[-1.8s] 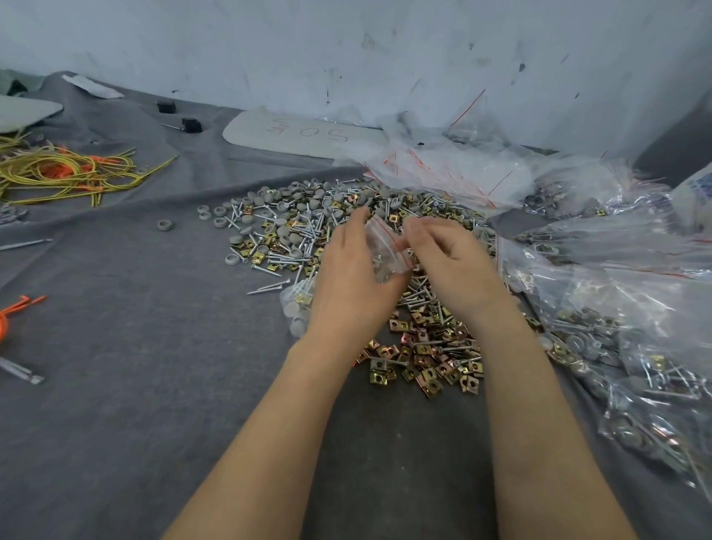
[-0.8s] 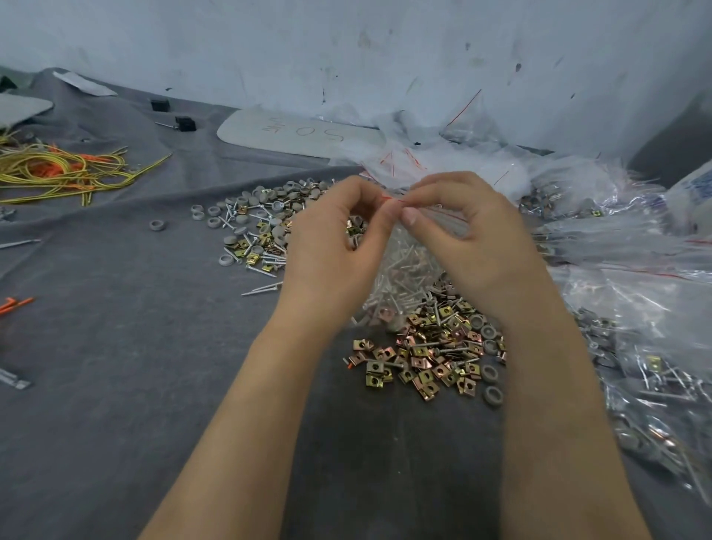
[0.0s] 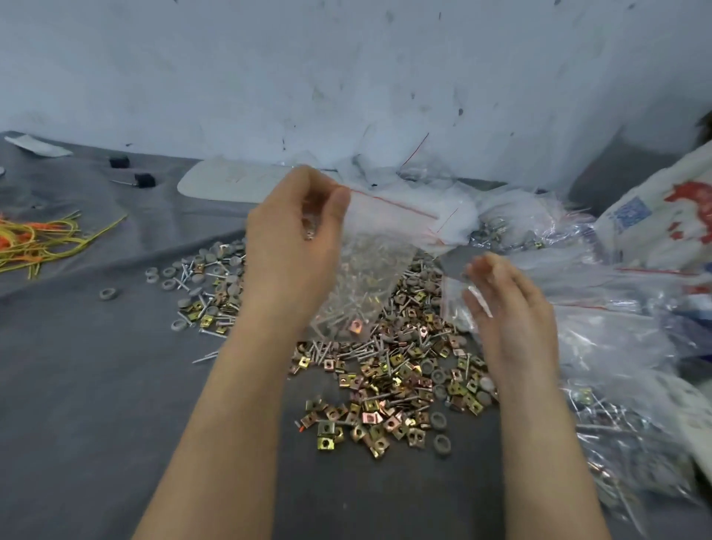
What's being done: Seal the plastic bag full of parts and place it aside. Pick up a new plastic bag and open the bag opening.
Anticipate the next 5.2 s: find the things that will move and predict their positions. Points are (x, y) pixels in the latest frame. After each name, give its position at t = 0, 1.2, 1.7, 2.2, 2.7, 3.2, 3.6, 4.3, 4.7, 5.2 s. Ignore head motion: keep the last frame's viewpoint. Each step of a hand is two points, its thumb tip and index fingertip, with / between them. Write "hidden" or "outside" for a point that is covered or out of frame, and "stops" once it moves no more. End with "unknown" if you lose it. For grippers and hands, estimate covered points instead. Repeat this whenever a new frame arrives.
new clear zip bag with red strip: hidden (432, 207) (431, 223) (334, 298) (304, 287) (271, 276) (269, 283) (311, 285) (348, 314) (274, 435)
left hand: (348, 186)/(349, 201) (422, 207)/(422, 215) (389, 230)/(394, 231) (290, 298)/(304, 304) (339, 313)/(354, 317) (317, 312)/(327, 317) (317, 310)/(325, 313) (282, 303)/(279, 314) (403, 364)/(355, 240) (385, 412)/(334, 261)
right hand: (486, 260)/(473, 254) (443, 237)/(431, 247) (480, 225)/(500, 217) (369, 293)/(374, 275) (350, 287)/(321, 299) (315, 298)/(299, 303) (313, 305)/(307, 299) (376, 292)/(363, 309) (342, 302)/(331, 296) (314, 349)/(305, 355)

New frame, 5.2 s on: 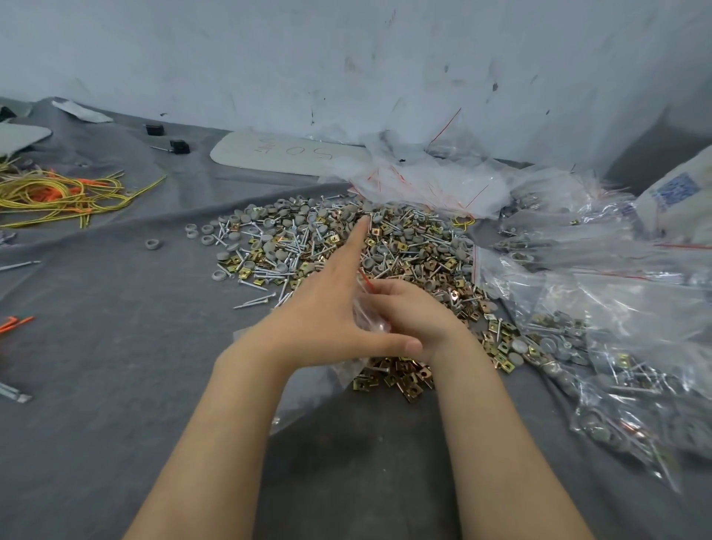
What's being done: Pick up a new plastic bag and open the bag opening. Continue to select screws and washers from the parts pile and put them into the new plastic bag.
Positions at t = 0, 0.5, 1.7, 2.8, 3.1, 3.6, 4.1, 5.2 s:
new clear zip bag with red strip: (311, 373) (289, 340) (280, 338) (279, 341) (279, 341) (279, 342) (323, 285) (283, 346)
left hand: (424, 351)/(374, 211) (397, 337)/(347, 218) (392, 331)/(345, 222) (394, 323)/(343, 218) (397, 323)/(344, 219) (397, 323)/(345, 219) (341, 216)/(289, 197) (403, 317)/(364, 230)
right hand: (348, 300)/(341, 304) (372, 242)/(363, 286) (414, 251)/(418, 249) (401, 250)/(393, 254) (440, 301)/(438, 294) (437, 280)/(427, 273) (407, 285)/(402, 287) (410, 252)/(410, 253)

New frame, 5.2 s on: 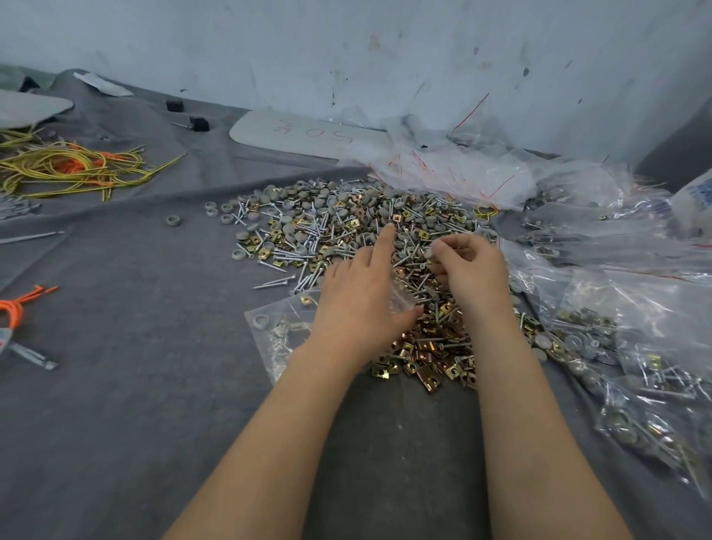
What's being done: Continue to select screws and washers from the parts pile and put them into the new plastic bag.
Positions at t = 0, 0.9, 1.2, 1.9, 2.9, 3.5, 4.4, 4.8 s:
new clear zip bag with red strip: (303, 328) (293, 325) (288, 326) (291, 327) (293, 327) (295, 326) stops
left hand: (425, 305)/(389, 214) (402, 290)/(364, 203) (404, 291)/(362, 204) (404, 292)/(365, 202) (411, 298)/(371, 206) (419, 299)/(376, 204) (420, 301)/(376, 206) (419, 289)/(371, 198)
right hand: (435, 240)/(435, 240) (403, 242)/(392, 228) (394, 260)/(381, 254) (391, 242)/(383, 253) (412, 275)/(417, 277) (488, 249)/(476, 244) (443, 252)/(458, 259) (448, 219)/(422, 242)

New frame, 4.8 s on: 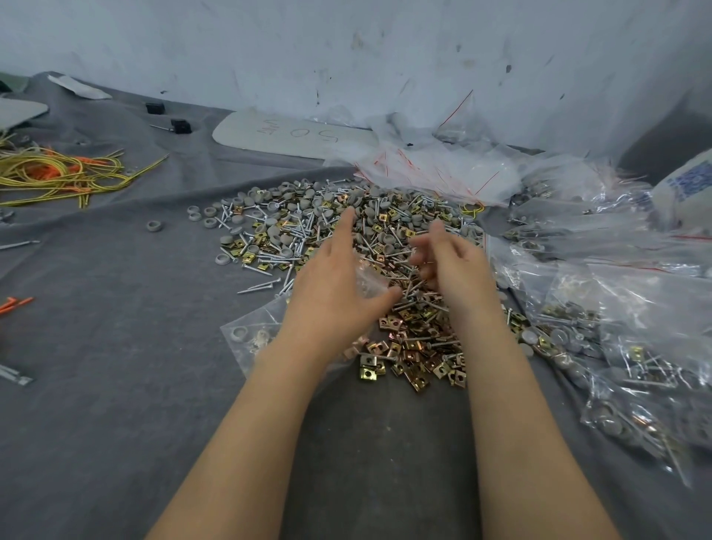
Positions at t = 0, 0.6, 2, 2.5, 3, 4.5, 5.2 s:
new clear zip bag with red strip: (280, 325) (319, 309) (310, 296) (338, 209) (326, 261) (280, 318) (280, 318)
left hand: (405, 289)/(354, 198) (429, 311)/(400, 212) (419, 290)/(340, 201) (386, 178)/(276, 95) (352, 274)/(334, 201) (366, 247)/(372, 254) (359, 243)/(363, 246)
right hand: (431, 218)/(407, 242) (382, 262)/(375, 275) (379, 226)/(379, 282) (448, 97)/(385, 137) (375, 306)/(375, 295) (375, 255)/(369, 250) (365, 252)/(367, 248)

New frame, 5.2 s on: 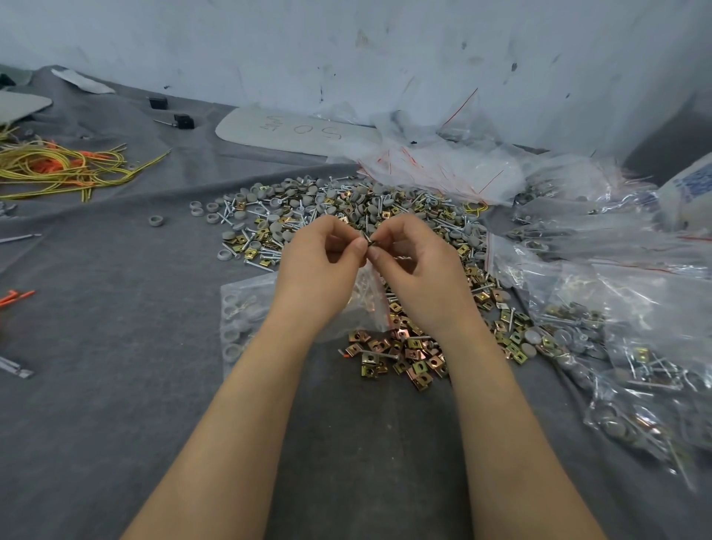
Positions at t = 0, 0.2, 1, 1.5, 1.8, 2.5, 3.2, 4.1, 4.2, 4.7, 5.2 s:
new clear zip bag with red strip: (284, 312) (284, 312) (284, 312) (284, 312) (283, 315) (285, 296) (284, 298) (274, 295) (274, 301) (274, 311) (276, 297)
silver screw: (368, 241) (370, 241) (398, 250) (406, 248) (402, 251) hidden hidden hidden hidden hidden hidden
left hand: (361, 241)/(366, 243) (360, 240)/(364, 243) (356, 234)/(359, 238) (406, 333)/(360, 219) (405, 348)/(363, 228) (409, 279)/(359, 225) (403, 280)/(354, 227) (389, 269)/(339, 225) (395, 271)/(337, 220) (374, 268)/(381, 205) (375, 301)/(306, 213)
right hand: (368, 249)/(370, 245) (371, 248)/(375, 242) (408, 247)/(397, 243) (415, 247)/(413, 241) (413, 249)/(410, 244) (393, 279)/(401, 281) (402, 236)/(388, 236) (360, 301)/(369, 305) (364, 301)/(373, 305) (385, 304)/(379, 308) (367, 304)/(368, 300)

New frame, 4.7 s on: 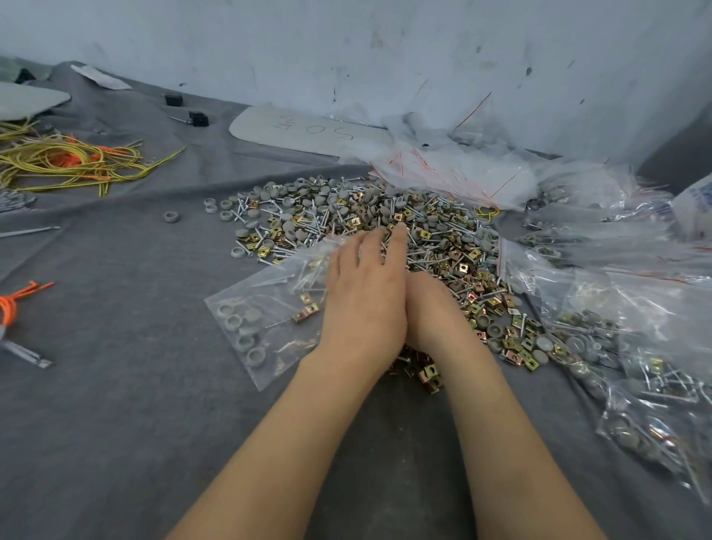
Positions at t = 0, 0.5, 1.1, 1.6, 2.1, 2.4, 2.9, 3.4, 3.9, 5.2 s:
new clear zip bag with red strip: (289, 310) (289, 296) (295, 293) (311, 302) (315, 302) (316, 297) (316, 297) (313, 293) (314, 293) (306, 286)
silver screw: hidden hidden hidden hidden (409, 304) (413, 260) hidden hidden hidden hidden
left hand: (388, 270)/(397, 207) (387, 303)/(321, 213) (393, 284)/(332, 206) (407, 311)/(359, 225) (412, 311)/(365, 223) (406, 305)/(358, 215) (402, 299)/(354, 215) (401, 295)/(348, 212) (399, 296)/(350, 212) (385, 275)/(328, 203)
right hand: (396, 306)/(390, 309) (379, 306)/(379, 302) (409, 251)/(411, 247) (396, 295)/(407, 295) (397, 307)/(410, 304) (422, 263)/(415, 257) (398, 257)/(391, 253) (387, 319)/(396, 315) (394, 250)/(384, 255) (401, 298)/(400, 301)

